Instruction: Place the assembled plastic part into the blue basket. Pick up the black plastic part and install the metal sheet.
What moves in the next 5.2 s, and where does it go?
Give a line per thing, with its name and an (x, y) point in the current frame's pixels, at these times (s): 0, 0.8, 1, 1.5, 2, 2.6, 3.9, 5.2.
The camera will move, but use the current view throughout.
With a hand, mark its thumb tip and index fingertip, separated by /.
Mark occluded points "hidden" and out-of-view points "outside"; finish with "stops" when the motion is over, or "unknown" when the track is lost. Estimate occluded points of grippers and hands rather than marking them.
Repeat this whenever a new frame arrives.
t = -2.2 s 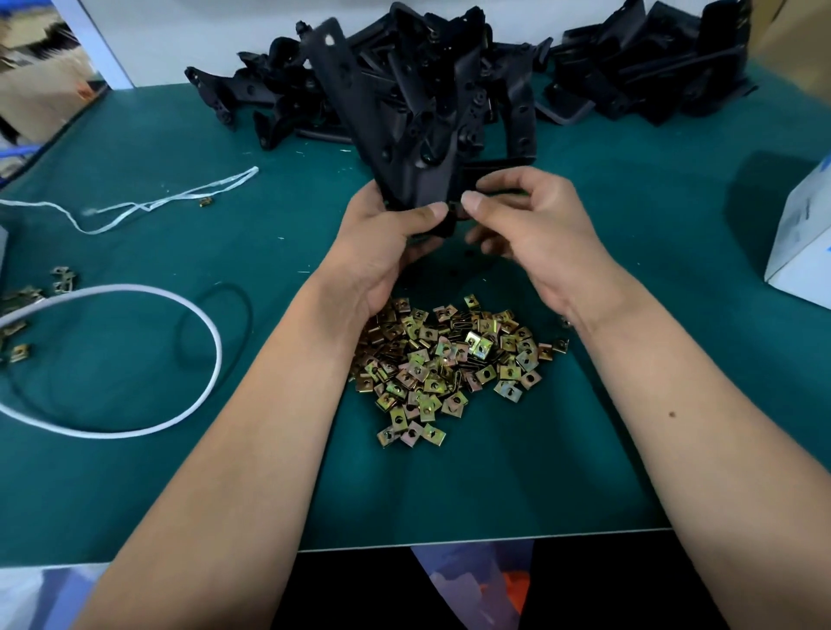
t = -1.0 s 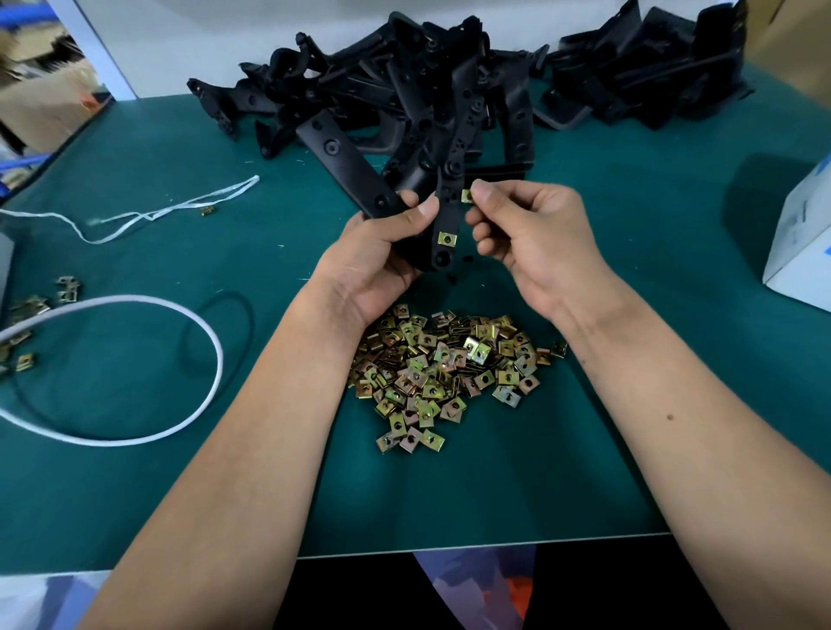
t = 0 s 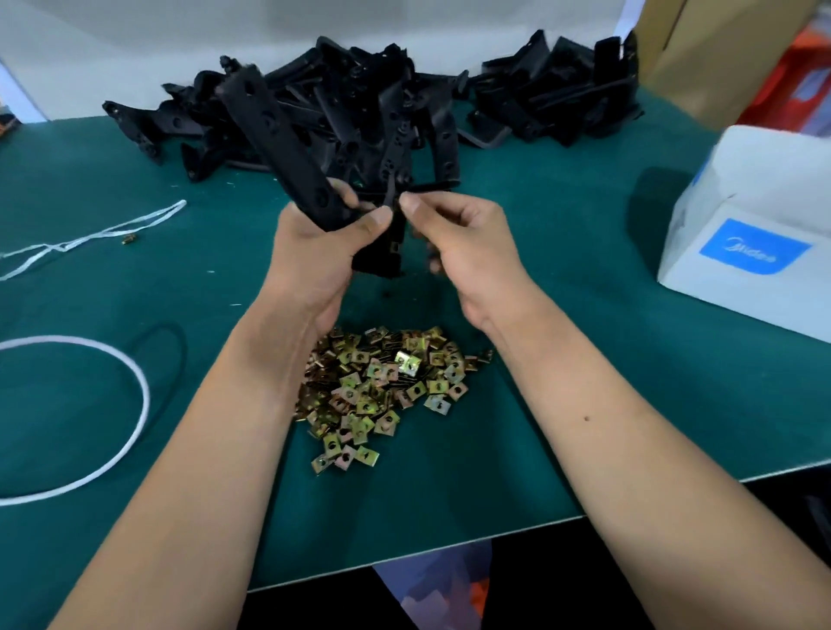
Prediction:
black plastic bracket: (344, 214) outside outside hidden hidden hidden hidden hidden
black plastic bracket: hidden hidden hidden hidden hidden (368, 201) (262, 164) (305, 216)
black plastic bracket: hidden hidden hidden hidden hidden hidden (405, 151) (407, 181)
left hand: (385, 224)/(362, 213) outside outside outside outside (344, 213)/(342, 182) (334, 166)/(279, 173) (357, 224)/(318, 202)
right hand: (405, 203)/(400, 208) outside outside outside outside (387, 220)/(389, 183) (395, 203)/(421, 211) (382, 254)/(369, 254)

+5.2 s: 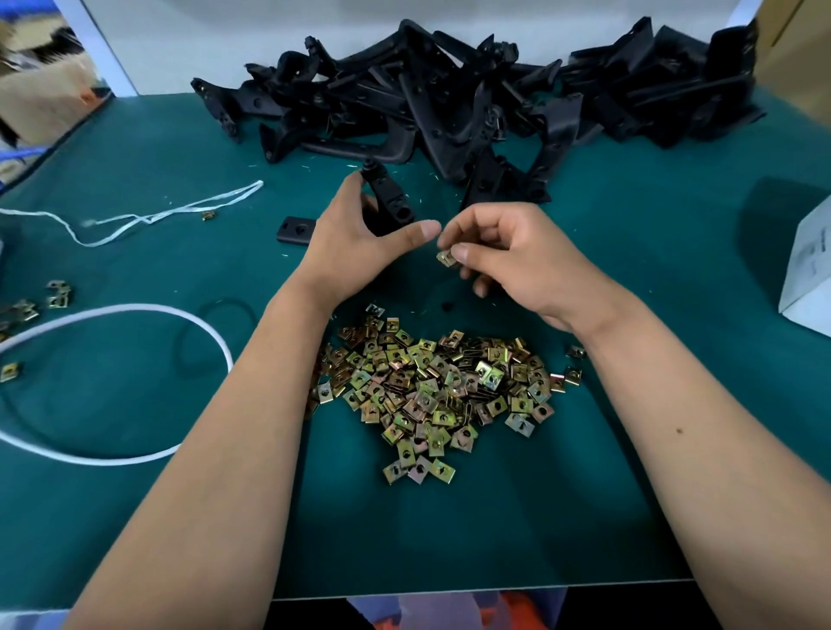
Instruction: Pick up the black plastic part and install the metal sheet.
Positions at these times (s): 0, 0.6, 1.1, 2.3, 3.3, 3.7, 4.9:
black plastic bracket: (383, 208) (411, 224) (421, 228) (434, 234) (355, 165) (383, 208) (448, 239)
brass metal clip: (445, 257) (454, 251) (465, 236) (452, 246) (401, 238) (399, 225) (470, 252)
brass metal clip: hidden hidden hidden hidden (447, 257) (449, 260) (482, 208)
left hand: (440, 221)/(394, 193) (455, 275)/(391, 132) (466, 278)/(415, 171) (474, 296)/(439, 155) (375, 256)/(423, 142) (418, 263)/(378, 135) (482, 297)/(465, 157)
right hand: (458, 254)/(446, 253) (463, 249)/(456, 233) (477, 233)/(467, 230) (458, 252)/(469, 227) (451, 257)/(449, 244) (482, 240)/(452, 237) (483, 197)/(478, 221)

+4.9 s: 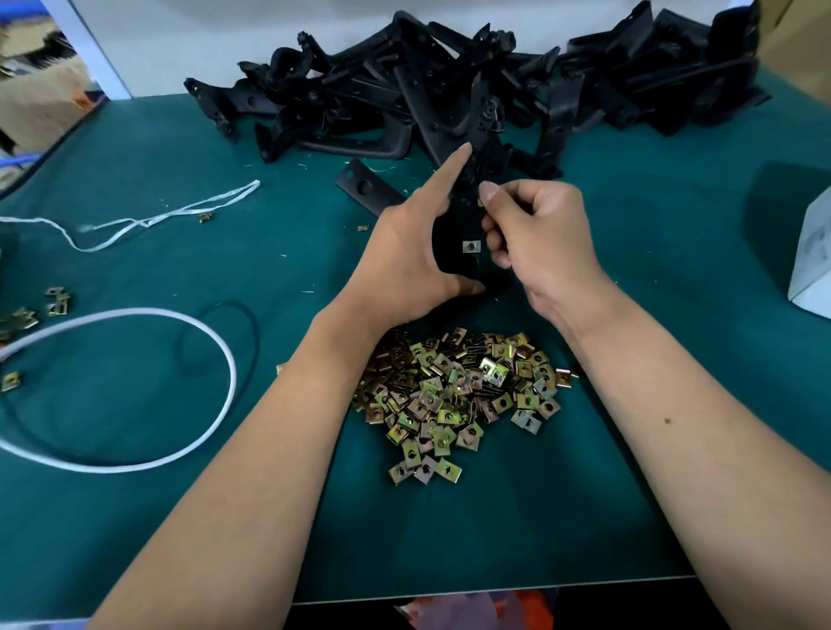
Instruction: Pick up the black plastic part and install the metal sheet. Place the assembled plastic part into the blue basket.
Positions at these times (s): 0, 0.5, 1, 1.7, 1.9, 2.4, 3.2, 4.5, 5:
black plastic bracket: (448, 234) (453, 231) (448, 232) (457, 241) (504, 214) outside outside hidden hidden
black plastic bracket: (513, 161) (513, 161) (513, 161) (513, 161) (513, 161) (513, 161) hidden (468, 186) (324, 101)
brass metal clip: (482, 201) (483, 196) (477, 197) (465, 209) (518, 176) hidden hidden hidden hidden
left hand: (484, 292)/(463, 149) (489, 288)/(459, 148) (484, 290)/(454, 143) (491, 293)/(454, 149) (516, 236)/(494, 110) outside outside (464, 148)/(451, 164) (364, 135)/(354, 122)
right hand: (483, 190)/(478, 214) (487, 183)/(480, 208) (481, 185)/(480, 213) (475, 193)/(474, 228) (513, 184)/(506, 179) outside outside (476, 198)/(465, 182) (440, 281)/(424, 281)

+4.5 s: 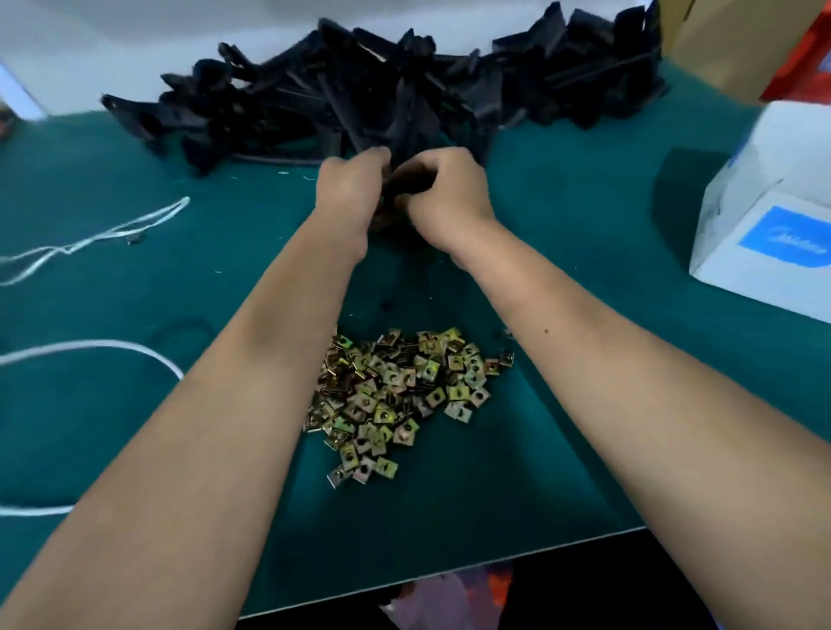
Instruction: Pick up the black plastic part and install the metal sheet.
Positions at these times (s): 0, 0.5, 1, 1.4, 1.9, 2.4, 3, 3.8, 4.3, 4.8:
black plastic bracket: (396, 188) (233, 115) (278, 207) (318, 225) (334, 235) (339, 237) (339, 234) (343, 233) (344, 230) (275, 217)
brass metal clip: hidden hidden (347, 322) (387, 251) (391, 226) (388, 246) (386, 236) (382, 240) (371, 247) (311, 215)
left hand: (386, 152)/(378, 168) (281, 146)/(269, 134) (303, 181)/(279, 237) (369, 248)/(331, 210) (381, 271)/(346, 206) (388, 273)/(355, 204) (389, 271)/(354, 203) (393, 270)/(353, 195) (394, 270)/(347, 191) (338, 229)/(260, 201)
right hand: (403, 200)/(391, 185) (371, 284)/(354, 285) (346, 325)/(349, 313) (393, 253)/(392, 233) (400, 234)/(390, 220) (392, 248)/(381, 236) (391, 243)/(392, 228) (382, 233)/(400, 216) (372, 241)/(382, 221) (326, 299)/(338, 290)

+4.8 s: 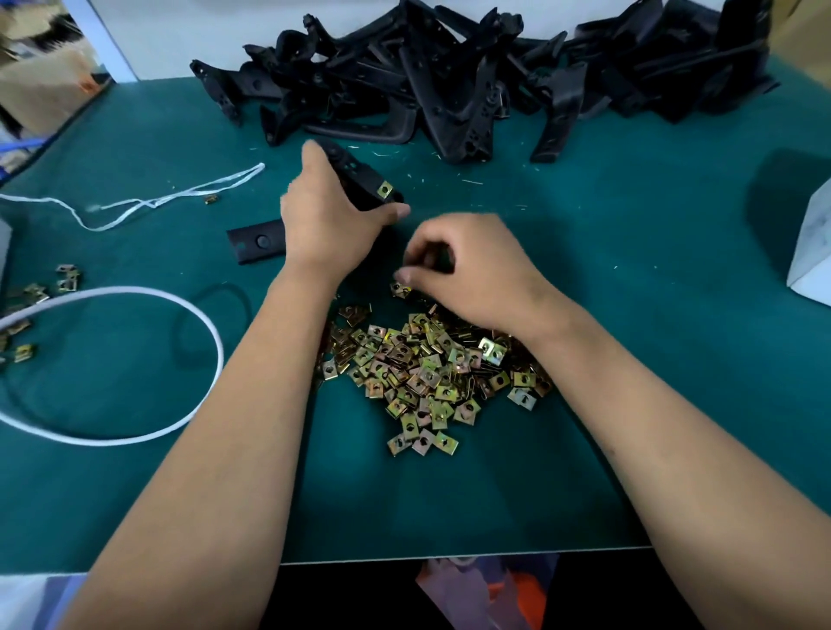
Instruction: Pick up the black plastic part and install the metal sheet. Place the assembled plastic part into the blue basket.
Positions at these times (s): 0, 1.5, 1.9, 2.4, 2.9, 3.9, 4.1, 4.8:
black plastic bracket: (351, 188) (445, 206) (447, 206) (445, 207) (446, 210) outside outside hidden
brass metal clip: (384, 190) (479, 237) (483, 237) (483, 239) (486, 242) hidden hidden hidden
brass metal clip: (401, 287) hidden (473, 192) (468, 198) (463, 206) hidden hidden hidden
left hand: (410, 206)/(337, 172) (465, 226)/(449, 157) (469, 226)/(453, 169) (470, 226)/(456, 170) (475, 231)/(465, 156) outside outside outside
right hand: (393, 273)/(406, 266) (473, 192)/(476, 186) (482, 184)/(483, 180) (473, 190)/(477, 181) (466, 197)/(472, 170) outside outside outside

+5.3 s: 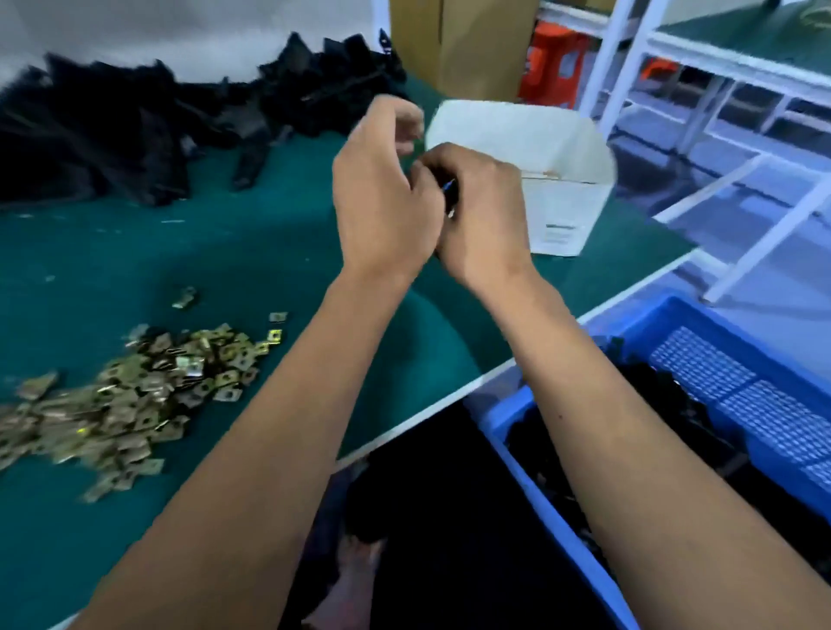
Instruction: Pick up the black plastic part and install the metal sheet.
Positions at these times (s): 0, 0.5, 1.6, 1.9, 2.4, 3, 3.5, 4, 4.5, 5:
black plastic bracket: (42, 172) (42, 172) (9, 251) (2, 253) (27, 258) (16, 257) (31, 258) stops
brass metal clip: hidden hidden (157, 297) (161, 298) hidden hidden (114, 248) stops
left hand: (404, 181)/(419, 131) (23, 265)/(22, 241) (23, 236)/(38, 222) outside/(11, 211) (84, 256)/(61, 230) (76, 251)/(52, 232) (85, 254)/(63, 233) (86, 253)/(64, 233) (83, 252)/(68, 230) (88, 254)/(72, 232)
right hand: (423, 186)/(413, 189) (112, 252)/(87, 204) (107, 241)/(106, 226) (172, 303)/(170, 292) (169, 287)/(156, 285) (147, 252)/(156, 254) (135, 257)/(126, 240) (132, 242)/(121, 239) (130, 251)/(120, 238) (127, 256)/(125, 245)

